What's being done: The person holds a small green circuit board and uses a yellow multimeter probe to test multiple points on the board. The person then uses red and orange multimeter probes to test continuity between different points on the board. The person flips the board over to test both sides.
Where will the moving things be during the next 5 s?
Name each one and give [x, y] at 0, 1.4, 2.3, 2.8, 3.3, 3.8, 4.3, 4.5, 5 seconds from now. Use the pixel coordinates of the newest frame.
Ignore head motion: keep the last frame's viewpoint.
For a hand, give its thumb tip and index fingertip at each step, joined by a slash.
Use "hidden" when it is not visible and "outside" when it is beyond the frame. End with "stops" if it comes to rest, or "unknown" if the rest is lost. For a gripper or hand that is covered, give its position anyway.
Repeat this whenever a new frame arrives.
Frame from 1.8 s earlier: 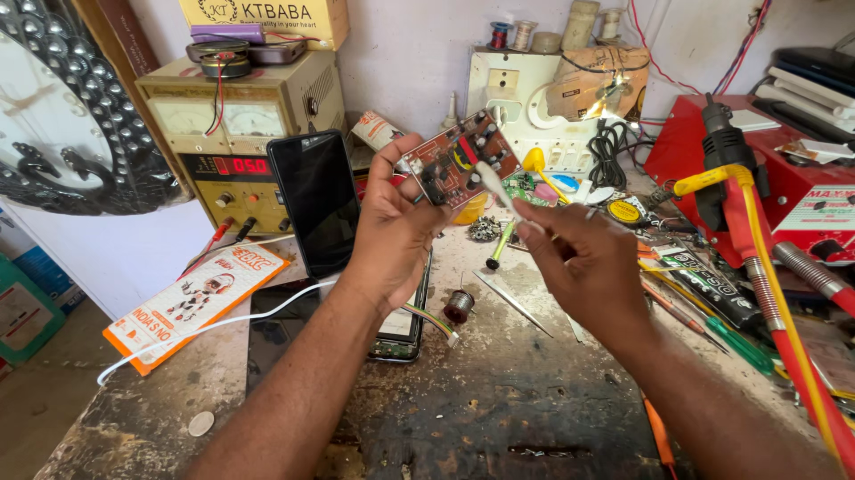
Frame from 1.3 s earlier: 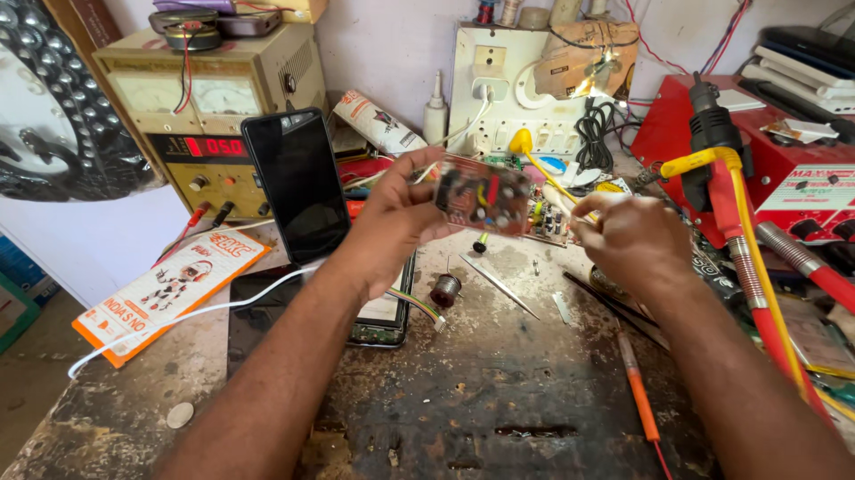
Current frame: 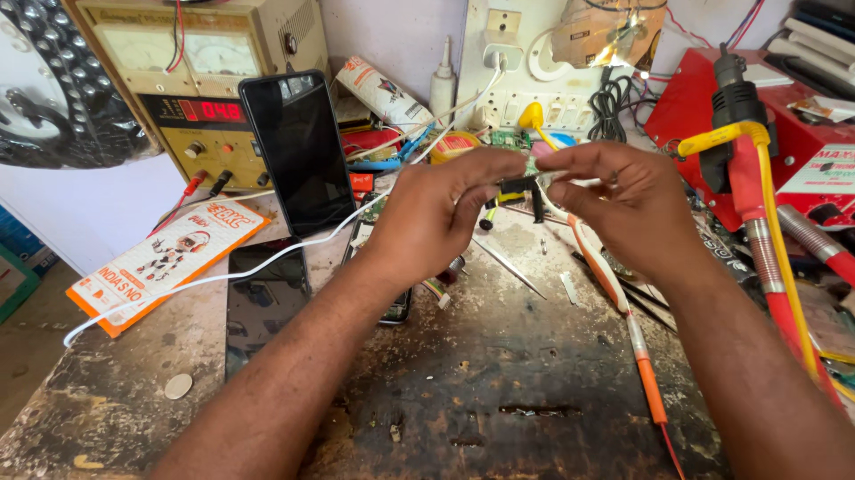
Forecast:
small green and brown circuit board: [514, 187] [501, 267] [509, 263] [528, 267] [528, 267] [528, 267] [558, 262] [563, 264] [543, 248]
red test probe: hidden hidden hidden [744, 365] [571, 268] [442, 186] [490, 241] [489, 241] [479, 216]
orange test probe with clear tip: [645, 367] [681, 397] [727, 314] [690, 312] [631, 310] [683, 202] [664, 247] [629, 262] [603, 256]
left hand: [492, 189]/[522, 159] [535, 315]/[510, 236] [510, 305]/[492, 237] [509, 212]/[510, 204] [559, 267]/[578, 204] [500, 200]/[500, 197] [525, 265]/[517, 256] [522, 262]/[514, 254] [527, 223]/[524, 223]
right hand: [550, 195]/[542, 161] [647, 348]/[656, 323] [671, 317]/[690, 302] [753, 398]/[753, 355] [579, 260]/[582, 236] [643, 208]/[636, 171] [594, 236]/[581, 234] [561, 278]/[563, 244] [550, 260]/[545, 249]

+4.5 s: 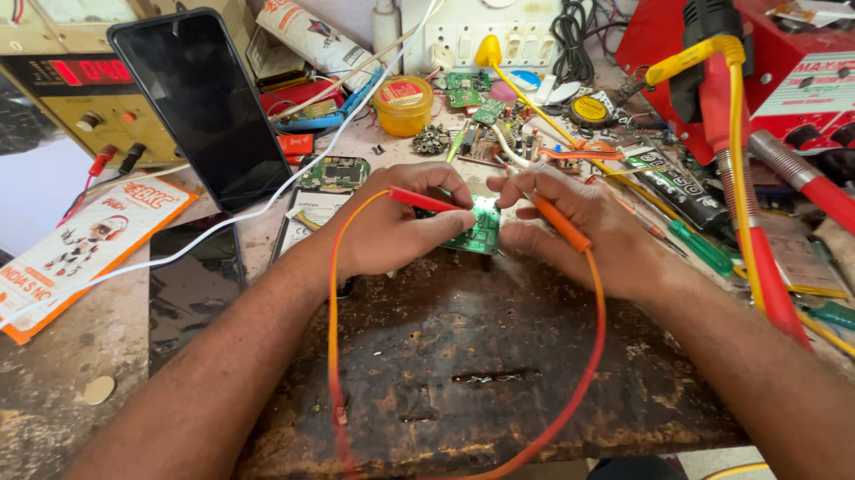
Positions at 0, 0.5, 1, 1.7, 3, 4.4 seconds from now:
small green and brown circuit board: [470, 227] [459, 207] [461, 222] [447, 226] [455, 223] [458, 219]
red test probe: [429, 201] [414, 174] [434, 195] [420, 210] [420, 208] [436, 208]
orange test probe with clear tip: [552, 216] [547, 206] [550, 212] [587, 199] [576, 206] [582, 206]
left hand: [465, 222]/[460, 213] [467, 178]/[466, 178] [476, 208]/[465, 194] [452, 235]/[454, 225] [459, 234]/[464, 220] [466, 227]/[464, 216]
right hand: [506, 236]/[509, 197] [503, 216]/[499, 204] [505, 237]/[503, 216] [546, 186]/[527, 182] [548, 205]/[530, 204] [558, 206]/[538, 204]

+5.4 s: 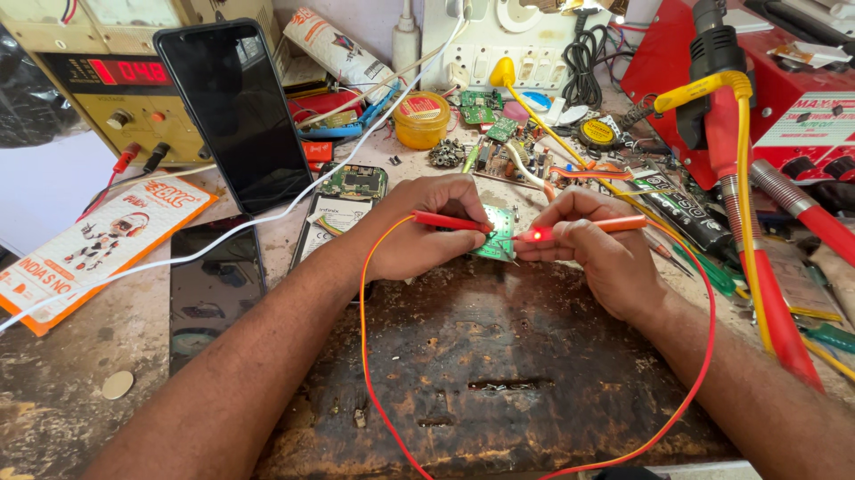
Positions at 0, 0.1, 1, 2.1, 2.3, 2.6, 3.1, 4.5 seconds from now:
small green and brown circuit board: [493, 233] [493, 233] [470, 228] [506, 195] [502, 199] [483, 215] [455, 196] [449, 198]
red test probe: [452, 221] [452, 221] [403, 158] [416, 167] [415, 168] [419, 179] [392, 163] [394, 166]
orange test probe with clear tip: [589, 228] [589, 225] [534, 241] [605, 197] [601, 201] [603, 197] [552, 208] [551, 187]
left hand: [484, 242]/[482, 230] [485, 242]/[483, 230] [457, 162]/[438, 162] [467, 148]/[482, 151] [466, 151]/[480, 148] [468, 176]/[469, 186] [447, 150]/[444, 162] [440, 146]/[433, 146]
right hand: [564, 224]/[544, 224] [565, 221]/[546, 219] [496, 269]/[508, 219] [567, 179]/[556, 188] [561, 182]/[552, 190] [561, 181]/[554, 184] [531, 208]/[527, 195] [499, 202]/[511, 184]

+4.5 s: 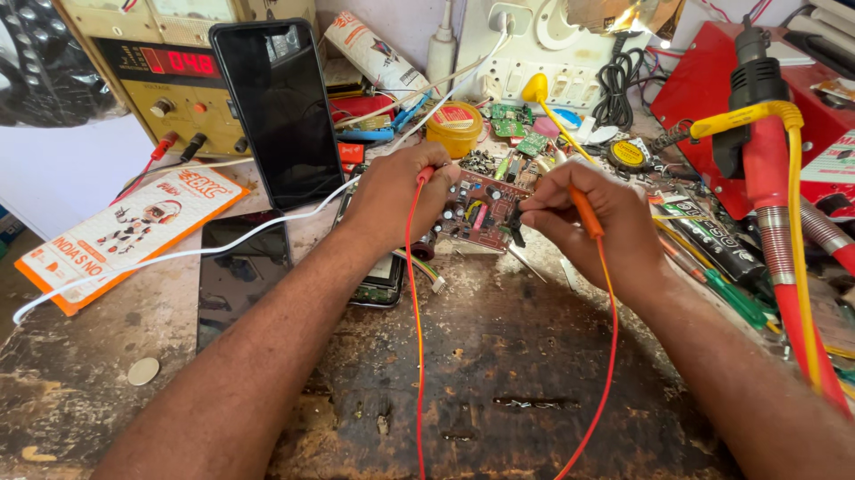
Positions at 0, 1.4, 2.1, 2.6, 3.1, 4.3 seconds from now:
small green and brown circuit board: [478, 211] [484, 209] [485, 211] [480, 210] [490, 205] [495, 202]
orange test probe with clear tip: [583, 207] [575, 204] [575, 207] [577, 208] [599, 198] [587, 207]
right hand: [527, 218]/[541, 201] [526, 217]/[555, 200] [521, 224]/[552, 209] [524, 225]/[552, 203] [539, 203]/[571, 191] [539, 234]/[562, 207]

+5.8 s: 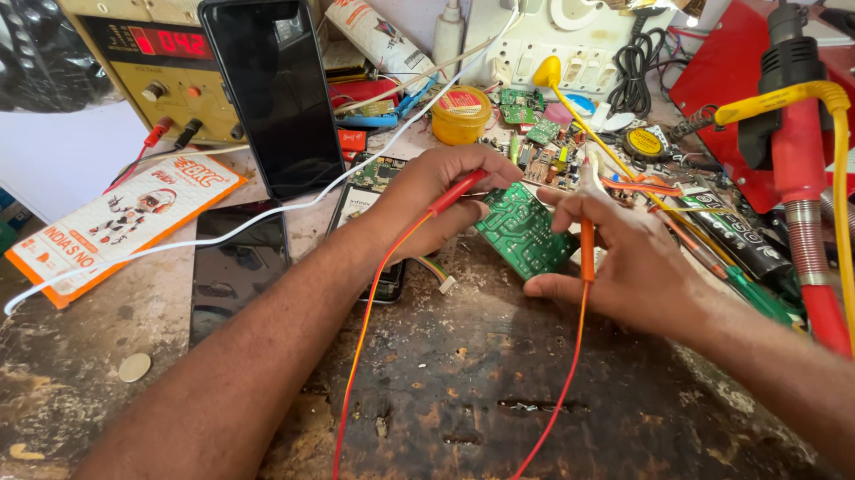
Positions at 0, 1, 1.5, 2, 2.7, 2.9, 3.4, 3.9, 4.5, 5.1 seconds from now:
small green and brown circuit board: [526, 233] [514, 249] [535, 245] [541, 231] [545, 236] [545, 234] [550, 226] [546, 204] [548, 202] [557, 198]
red test probe: [457, 191] [464, 193] [454, 169] [470, 190] [468, 193] [467, 192] [468, 188] [466, 173] [464, 169] [459, 166]
orange test probe with clear tip: [586, 240] [593, 244] [590, 233] [605, 213] [637, 203] [594, 231] [606, 229] [621, 210] [624, 209] [635, 195]
left hand: [495, 210]/[532, 170] [504, 195]/[491, 179] [519, 167]/[493, 172] [523, 208]/[490, 212] [502, 213]/[496, 202] [501, 209]/[489, 196] [515, 207]/[504, 197] [518, 177]/[510, 172] [518, 171]/[508, 172] [519, 159]/[512, 161]
right hand: [534, 286]/[572, 226] [544, 290]/[563, 231] [555, 285]/[577, 240] [556, 301]/[582, 221] [589, 236]/[597, 194] [556, 293]/[563, 211] [568, 260]/[563, 215] [593, 218]/[571, 205] [589, 212]/[573, 200] [602, 192]/[581, 186]

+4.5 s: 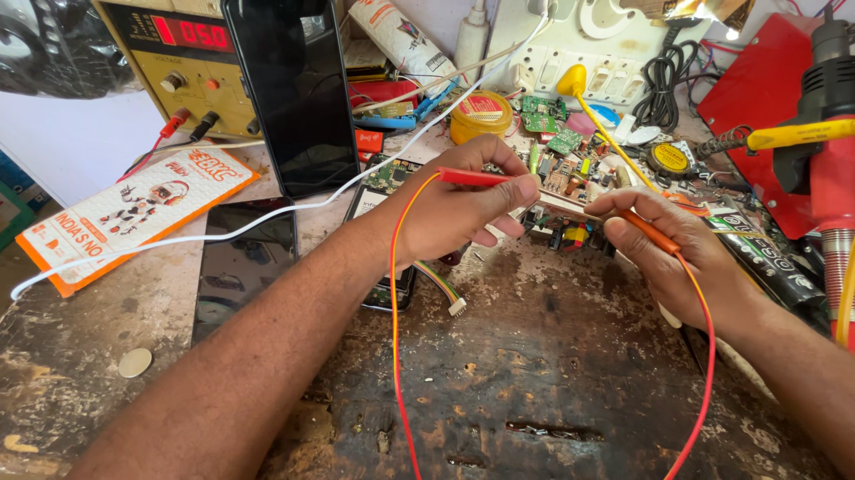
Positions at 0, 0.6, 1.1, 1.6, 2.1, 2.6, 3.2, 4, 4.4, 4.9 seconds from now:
small green and brown circuit board: [564, 216] [573, 213] [582, 221] [589, 211] [600, 180] [610, 167] [618, 163] [629, 206] [613, 202] [611, 230]
red test probe: [477, 177] [472, 174] [472, 173] [462, 156] [475, 179] [482, 179] [476, 181] [501, 219] [476, 190] [526, 255]
orange test probe with clear tip: [644, 228] [656, 214] [675, 211] [692, 212] [704, 226] [696, 240] [689, 238] [715, 208] [699, 212] [687, 218]
left hand: [535, 183]/[523, 183] [537, 171]/[528, 172] [541, 156]/[543, 156] [522, 134]/[523, 127] [552, 157]/[550, 198] [558, 192]/[565, 186] [553, 189]/[558, 185] [590, 238]/[603, 228] [554, 191]/[557, 200] [601, 268]/[595, 249]
right hand: [607, 229]/[589, 215] [621, 209]/[599, 201] [638, 195]/[623, 199] [658, 190]/[638, 192] [652, 217]/[658, 201] [636, 231]/[641, 222] [608, 246]/[626, 226] [589, 262]/[659, 219] [597, 259]/[636, 215] [595, 264]/[635, 209]

